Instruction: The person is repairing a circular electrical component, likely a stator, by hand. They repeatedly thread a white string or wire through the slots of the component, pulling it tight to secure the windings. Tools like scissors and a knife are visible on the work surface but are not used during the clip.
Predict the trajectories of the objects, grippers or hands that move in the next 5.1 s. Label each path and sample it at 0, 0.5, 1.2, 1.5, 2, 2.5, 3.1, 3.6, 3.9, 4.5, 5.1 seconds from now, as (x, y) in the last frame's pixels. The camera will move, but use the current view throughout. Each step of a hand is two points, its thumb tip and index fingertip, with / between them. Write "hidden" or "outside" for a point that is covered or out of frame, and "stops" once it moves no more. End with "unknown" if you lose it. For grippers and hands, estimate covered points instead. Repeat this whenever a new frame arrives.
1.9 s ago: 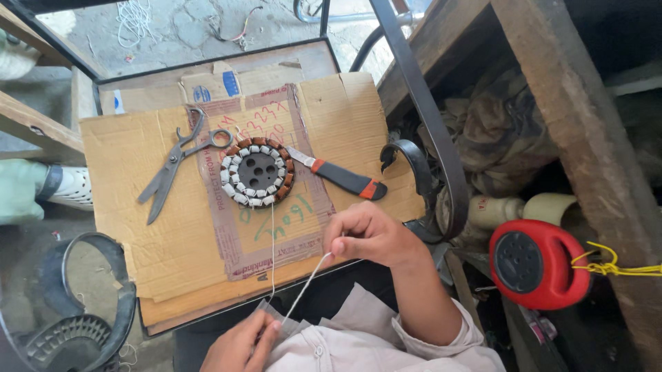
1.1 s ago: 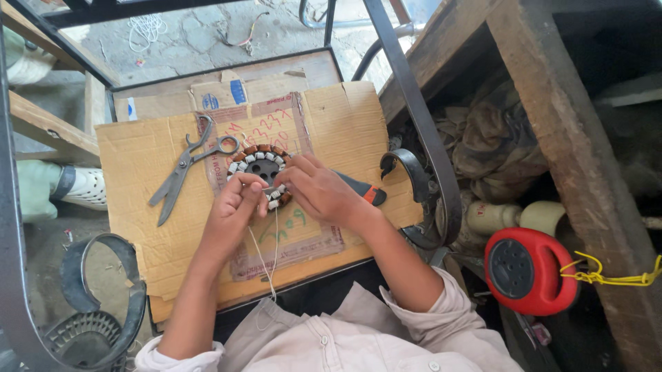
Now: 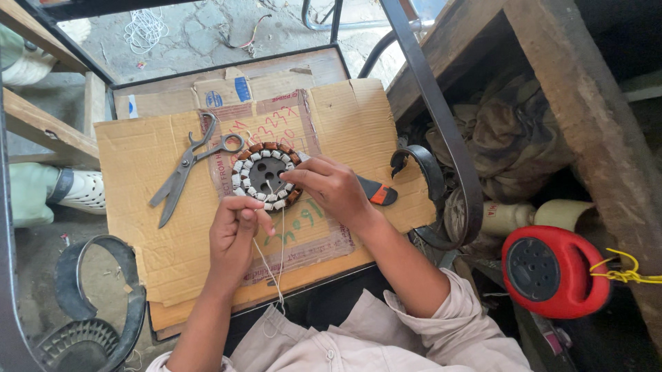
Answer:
white string: (264, 259) (261, 265) (265, 270) (263, 271) (263, 274) (266, 282) (269, 278) stops
left hand: (250, 211)/(259, 206) (253, 217)/(253, 205) (263, 204)/(252, 190) (263, 207)/(258, 197) (265, 208)/(261, 205) (282, 216)/(265, 196) (279, 219)/(268, 196) (279, 219)/(267, 199) (279, 220)/(267, 200) (276, 221)/(268, 202) (276, 220)/(259, 198)
right hand: (297, 185)/(285, 175) (289, 184)/(290, 176) (287, 198)/(290, 190) (290, 204)/(297, 197) (286, 206)/(284, 197) (282, 200)/(281, 192) (281, 199)/(282, 192) (285, 196)/(283, 191) (285, 194)/(285, 190) (288, 202)/(288, 201) (280, 200)/(275, 196)

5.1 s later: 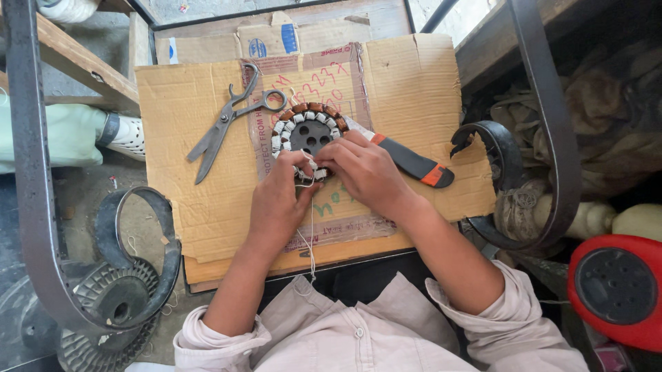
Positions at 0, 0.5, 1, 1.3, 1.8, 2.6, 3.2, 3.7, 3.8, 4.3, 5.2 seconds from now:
white string: (309, 244) (310, 243) (311, 246) (310, 245) (338, 219) (311, 227) (335, 190) (351, 235) (348, 230) (338, 233) (334, 221)
left hand: (320, 184)/(304, 159) (320, 186)/(305, 156) (320, 185)/(316, 161) (324, 188)/(324, 170) (320, 159)/(326, 139) (343, 159)/(363, 143) (353, 239)/(349, 208) (333, 220)/(318, 160) (329, 209)/(321, 150) (349, 151)/(342, 121) (325, 173)/(321, 154)
right hand: (327, 163)/(322, 159) (332, 166)/(328, 156) (322, 186)/(339, 185) (338, 209)/(352, 214) (367, 304)/(377, 299) (340, 232)/(350, 233) (346, 205)/(354, 195) (364, 293)/(379, 285) (356, 245)/(371, 238) (348, 288)/(356, 287) (339, 265)/(347, 264)

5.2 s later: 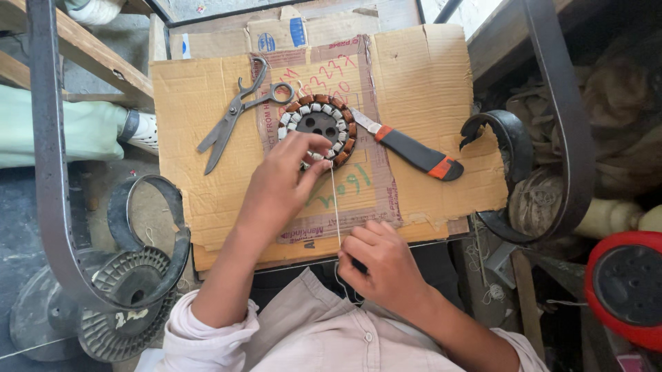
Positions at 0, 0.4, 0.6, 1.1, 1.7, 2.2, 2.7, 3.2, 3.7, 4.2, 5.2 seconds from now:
white string: (336, 212) (336, 213) (336, 215) (338, 215) (343, 283) (326, 276) (314, 192) (302, 225) (304, 221) (300, 226) (306, 201)
left hand: (327, 164)/(323, 146) (332, 171)/(327, 163) (329, 172)/(324, 163) (329, 172)/(326, 166) (314, 292)/(318, 300) (279, 321)/(284, 302) (346, 216)/(343, 215) (265, 175)/(289, 181) (280, 191)/(298, 192) (281, 195)/(296, 196) (319, 201)/(306, 193)
right hand: (342, 257)/(349, 256) (342, 255)/(351, 255) (343, 256)/(351, 257) (346, 269)/(357, 268) (436, 227)/(429, 246) (434, 190)/(408, 197) (360, 222)/(357, 218) (366, 174)/(359, 167) (354, 152)/(360, 145) (353, 167)/(357, 162) (337, 152)/(340, 142)

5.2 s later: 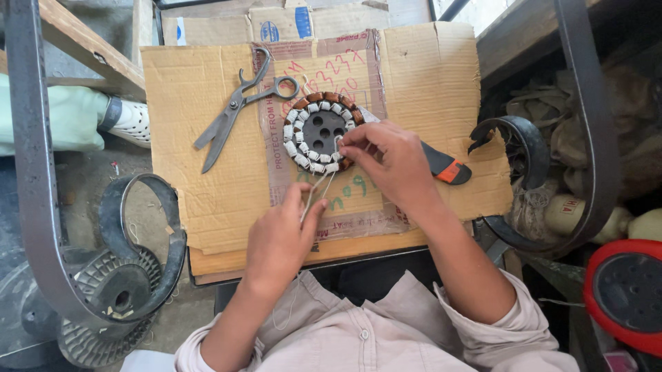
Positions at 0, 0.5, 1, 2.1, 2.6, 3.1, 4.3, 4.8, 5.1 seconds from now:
white string: (310, 202) (338, 196) (346, 189) (346, 228) (339, 183) (355, 216) (351, 190) (345, 202) (345, 209)
left hand: (323, 202)/(308, 192) (330, 207)/(327, 205) (363, 222)/(369, 214) (331, 195)/(345, 175) (340, 201)/(335, 170) (343, 201)/(341, 171) (366, 217)/(355, 175) (354, 191)/(350, 162) (341, 174)/(343, 158)
right hand: (344, 152)/(347, 141) (352, 174)/(363, 168) (352, 240)/(361, 236) (355, 304)/(365, 290) (348, 206)/(349, 199) (360, 217)/(375, 210) (349, 204)/(361, 194) (345, 254)/(353, 249) (351, 264)/(362, 262)

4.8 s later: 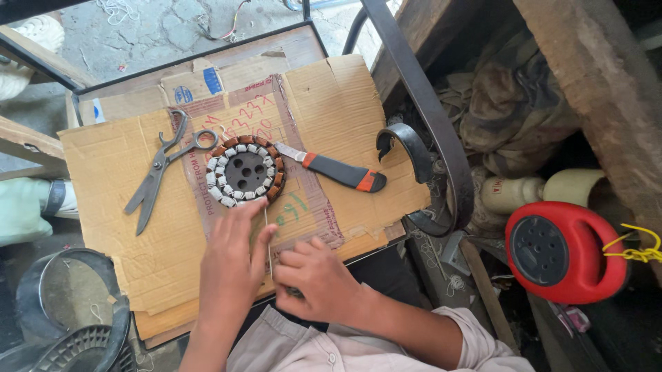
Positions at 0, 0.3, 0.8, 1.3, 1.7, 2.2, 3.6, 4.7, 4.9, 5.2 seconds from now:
white string: (268, 238) (271, 245) (272, 246) (274, 255) (277, 260) (271, 266) (260, 263) (207, 238) (212, 248) (213, 246)
left hand: (271, 226)/(262, 200) (261, 213)/(260, 198) (255, 211)/(254, 198) (259, 205)/(252, 202) (257, 205)/(250, 201) (281, 293)/(287, 295) (251, 226)/(236, 207) (120, 292)/(141, 284) (134, 298)/(152, 291) (141, 296)/(158, 290)
right hand: (282, 287)/(287, 280) (290, 296)/(297, 291) (292, 296)/(301, 290) (291, 296)/(298, 292) (297, 304)/(304, 297) (338, 296)/(341, 302) (255, 192)/(242, 195) (276, 194)/(271, 189) (273, 196)/(267, 190) (268, 200)/(262, 194)

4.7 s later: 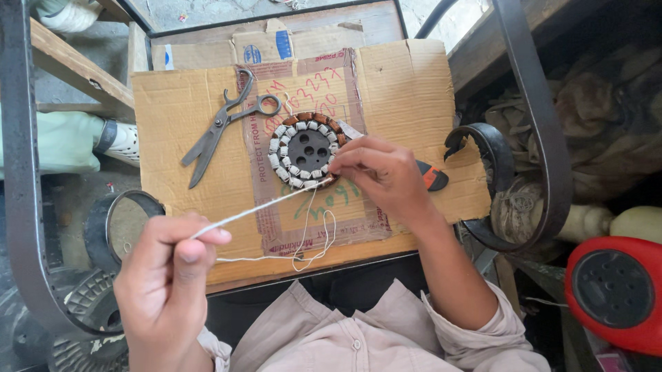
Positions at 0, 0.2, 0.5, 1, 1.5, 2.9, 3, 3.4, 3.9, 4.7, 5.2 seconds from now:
white string: (274, 202) (276, 212) (277, 210) (277, 202) (279, 202) (298, 248) (298, 248) (298, 246) (358, 248) (342, 256) (318, 200)
left hand: (197, 240)/(212, 235) (207, 248)/(219, 244) (213, 247)/(224, 243) (220, 241)/(233, 238) (224, 235)/(236, 235) (245, 211)/(254, 209) (250, 211)/(258, 208) (270, 207)/(276, 202) (317, 217)/(323, 197) (318, 215)/(315, 177) (323, 215)/(318, 177)
right hand: (341, 169)/(337, 163) (336, 170)/(332, 163) (331, 173)/(326, 166) (334, 170)/(330, 162) (332, 174)/(330, 167) (332, 185)/(345, 170) (331, 187)/(347, 175) (332, 212)/(342, 212) outside/(432, 371) (380, 359)/(383, 347) (323, 220)/(330, 212)

